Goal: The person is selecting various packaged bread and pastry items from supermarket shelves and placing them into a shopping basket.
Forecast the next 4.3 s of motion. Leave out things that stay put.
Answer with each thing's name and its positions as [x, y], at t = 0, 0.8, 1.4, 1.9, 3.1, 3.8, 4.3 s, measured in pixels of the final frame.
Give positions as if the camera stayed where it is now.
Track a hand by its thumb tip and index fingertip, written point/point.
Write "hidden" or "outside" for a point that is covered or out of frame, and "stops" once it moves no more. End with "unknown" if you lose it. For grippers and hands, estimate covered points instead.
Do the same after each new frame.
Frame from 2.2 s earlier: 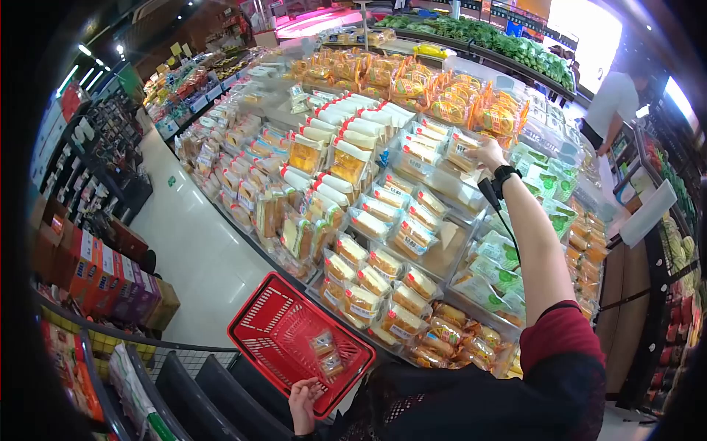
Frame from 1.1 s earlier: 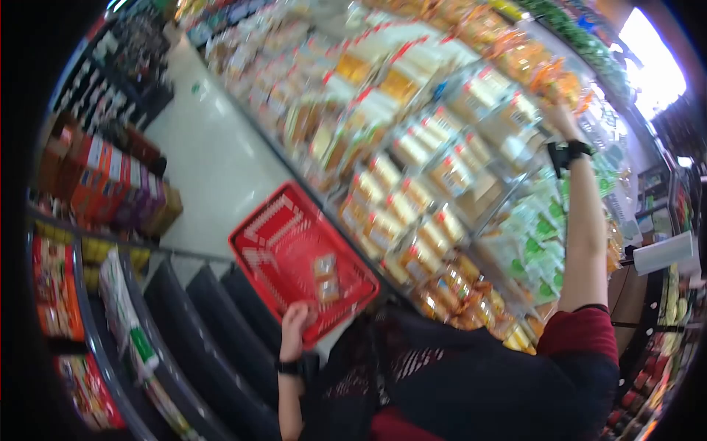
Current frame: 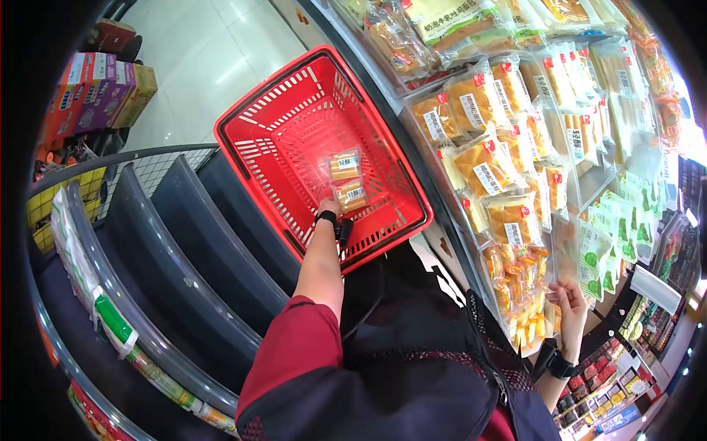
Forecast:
clear-wrapped sandwich bread pack: [350, 196] [442, 300] [583, 301] [666, 106] hidden hidden hidden
clear-wrapped sandwich bread pack: [345, 166] [345, 166] [345, 166] [345, 166] [345, 166] [349, 166] [359, 198]
left hand: [334, 197]/[330, 199] [363, 264]/[370, 261] [484, 266]/[487, 256] [366, 255]/[370, 241] [314, 191]/[312, 191] [336, 176]/[333, 179] [326, 207]/[334, 201]
right hand: [560, 287]/[557, 280] [527, 272]/[528, 224] [576, 277]/[551, 237] [670, 112]/[669, 109] [559, 267]/[554, 253] [533, 270]/[529, 259] [521, 258]/[515, 237]

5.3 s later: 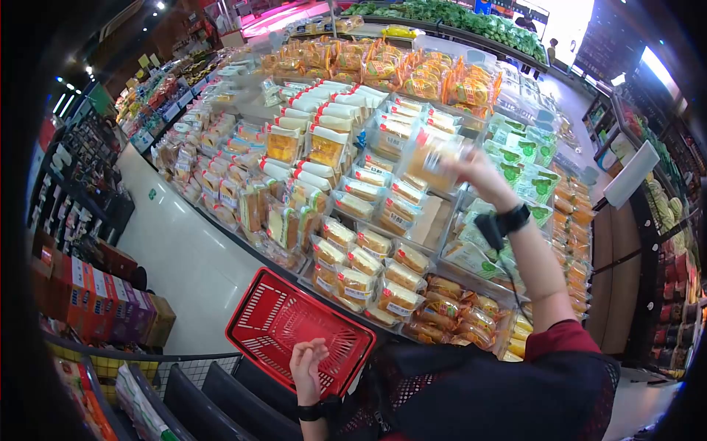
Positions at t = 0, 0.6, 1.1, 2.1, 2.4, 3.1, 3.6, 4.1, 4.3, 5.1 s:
red plastic shopping basket: [298, 333] [298, 333] [298, 333] [298, 333] [298, 333] [298, 333] [307, 329] [314, 325] [312, 335] [318, 348]
clear-wrapped sandwich bread pack: [435, 159] [435, 140] [438, 154] [423, 192] [423, 192] hidden hidden hidden hidden hidden
left hand: [307, 349]/[310, 346] [300, 361]/[302, 358] [302, 363]/[304, 361] unknown
right hand: [441, 165]/[439, 158] [436, 142]/[442, 140] [447, 150]/[449, 150] [447, 272]/[444, 269] [459, 278]/[456, 274] [509, 301]/[506, 298] [478, 319]/[478, 315] [394, 393]/[393, 384] [374, 394]/[371, 382] [372, 363]/[368, 365]

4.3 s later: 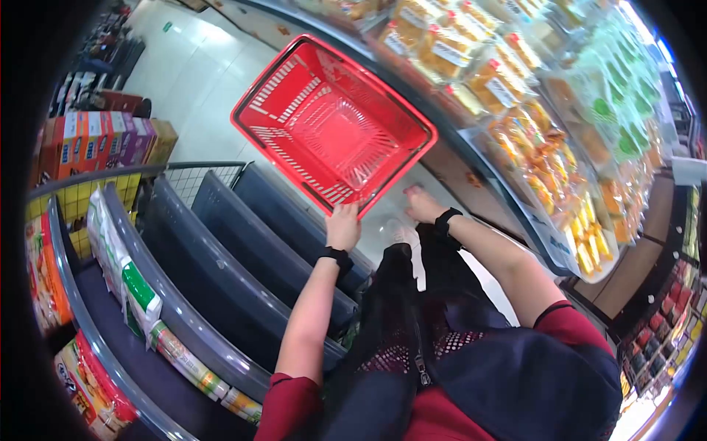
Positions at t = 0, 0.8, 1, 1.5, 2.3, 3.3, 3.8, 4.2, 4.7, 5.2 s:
red plastic shopping basket: [334, 125] [336, 154] [338, 157] [355, 175] [419, 222] [459, 263] [467, 269] [475, 274] [482, 284] [498, 299]
left hand: [351, 223]/[353, 204] [357, 232]/[354, 211] [356, 235]/[354, 211] [385, 272]/[383, 252] [465, 317]/[465, 305] [511, 341]/[509, 329] [503, 334]/[496, 327] [515, 331]/[507, 325] [517, 330]/[507, 326] [537, 337]/[526, 335]
right hand: [400, 214]/[398, 198] [395, 183]/[390, 186] [399, 189]/[394, 192] [406, 202]/[401, 204] [458, 236]/[452, 235] [493, 276]/[488, 275] [576, 252]/[570, 251] [606, 255]/[600, 253] [573, 259]/[577, 243] [579, 258]/[581, 251]

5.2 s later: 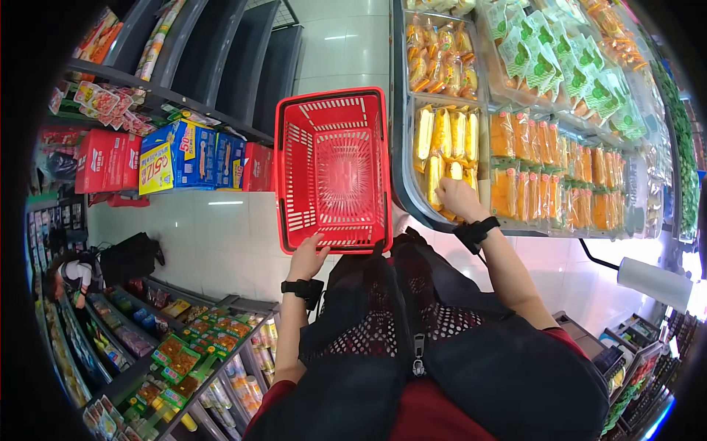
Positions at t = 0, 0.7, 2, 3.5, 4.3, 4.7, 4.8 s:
yellow wrapped cake pack: [434, 180] [433, 170] [314, 199] [345, 214] stops
yellow wrapped cake pack: [454, 172] [454, 172] [454, 172] [441, 178] [470, 224] [451, 210] [447, 204]
left hand: [327, 247]/[321, 234] [324, 229]/[319, 216] [313, 190]/[322, 191] [324, 197]/[327, 193] [333, 249]/[333, 245] [323, 235]/[325, 231] [322, 227]/[324, 223]
right hand: [436, 190]/[445, 191] [436, 150]/[440, 148] [390, 195]/[388, 199] [447, 182]/[461, 183] [470, 209]/[482, 195] [458, 202]/[468, 188] [456, 194]/[466, 180]

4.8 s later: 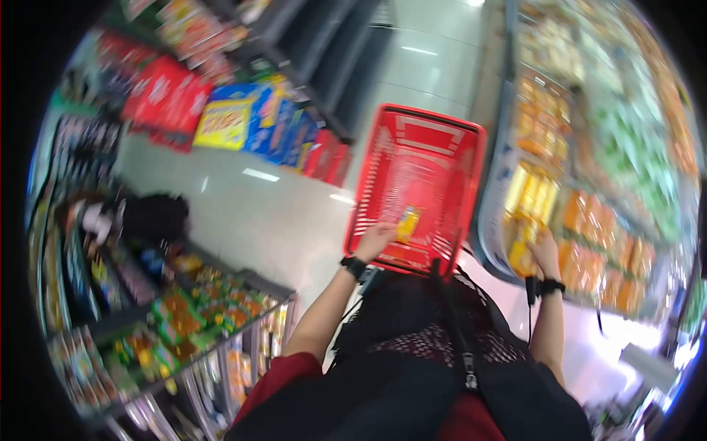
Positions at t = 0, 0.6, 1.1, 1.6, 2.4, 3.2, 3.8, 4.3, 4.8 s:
yellow wrapped cake pack: [520, 249] [525, 222] [548, 231] [417, 206] [398, 196] stops
yellow wrapped cake pack: [541, 229] [541, 229] [541, 229] [541, 229] [541, 229] [532, 233] [559, 215] [456, 226] [416, 203]
left hand: [393, 232]/[394, 228] [403, 213]/[406, 210] [425, 218]/[429, 215] [420, 200]/[422, 195] [401, 195]/[393, 195] [386, 206]/[387, 203] [460, 203]/[461, 192] [450, 241]/[457, 228] [419, 213]/[417, 209]
right hand: [527, 242]/[538, 231] [513, 225]/[535, 215] [554, 234]/[563, 230] [469, 232]/[479, 217] [499, 312]/[503, 308] [544, 205]/[547, 209] [572, 231]/[572, 233] [509, 231]/[509, 225] [514, 278]/[516, 270]

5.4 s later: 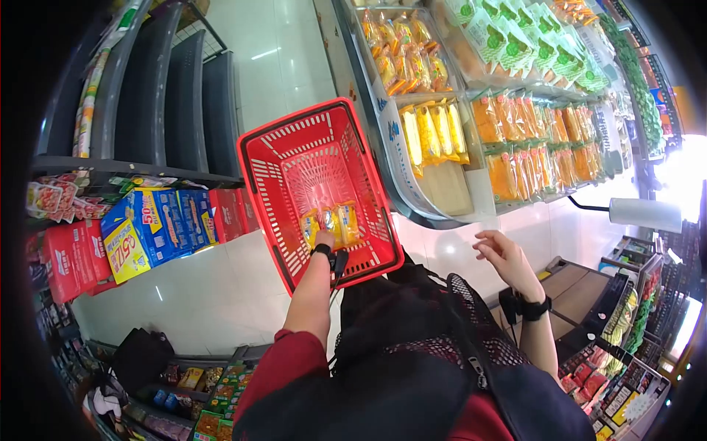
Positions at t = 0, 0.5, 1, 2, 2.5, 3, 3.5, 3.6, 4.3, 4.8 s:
yellow wrapped cake pack: [412, 138] [414, 136] [452, 150] [327, 234] [328, 224] [330, 235] stops
yellow wrapped cake pack: [428, 133] [428, 133] [428, 133] [428, 133] [428, 133] [428, 133] [437, 145] [449, 159] [326, 217] [310, 229]
left hand: [329, 233]/[330, 233] [293, 257]/[295, 252] [335, 228]/[343, 221] [332, 233]/[326, 229] [332, 233]/[326, 230] [315, 246]/[310, 240] [333, 256]/[329, 249] [340, 248]/[339, 240] [320, 226]/[317, 217] [314, 234]/[303, 231]
right hand: [482, 245]/[480, 236] [411, 170]/[428, 179] [483, 168]/[466, 170] [489, 247]/[487, 242] [507, 237]/[506, 232] [440, 159]/[448, 162] [448, 151]/[455, 162] [458, 149]/[462, 165] [438, 258]/[435, 253] [454, 262]/[453, 257]

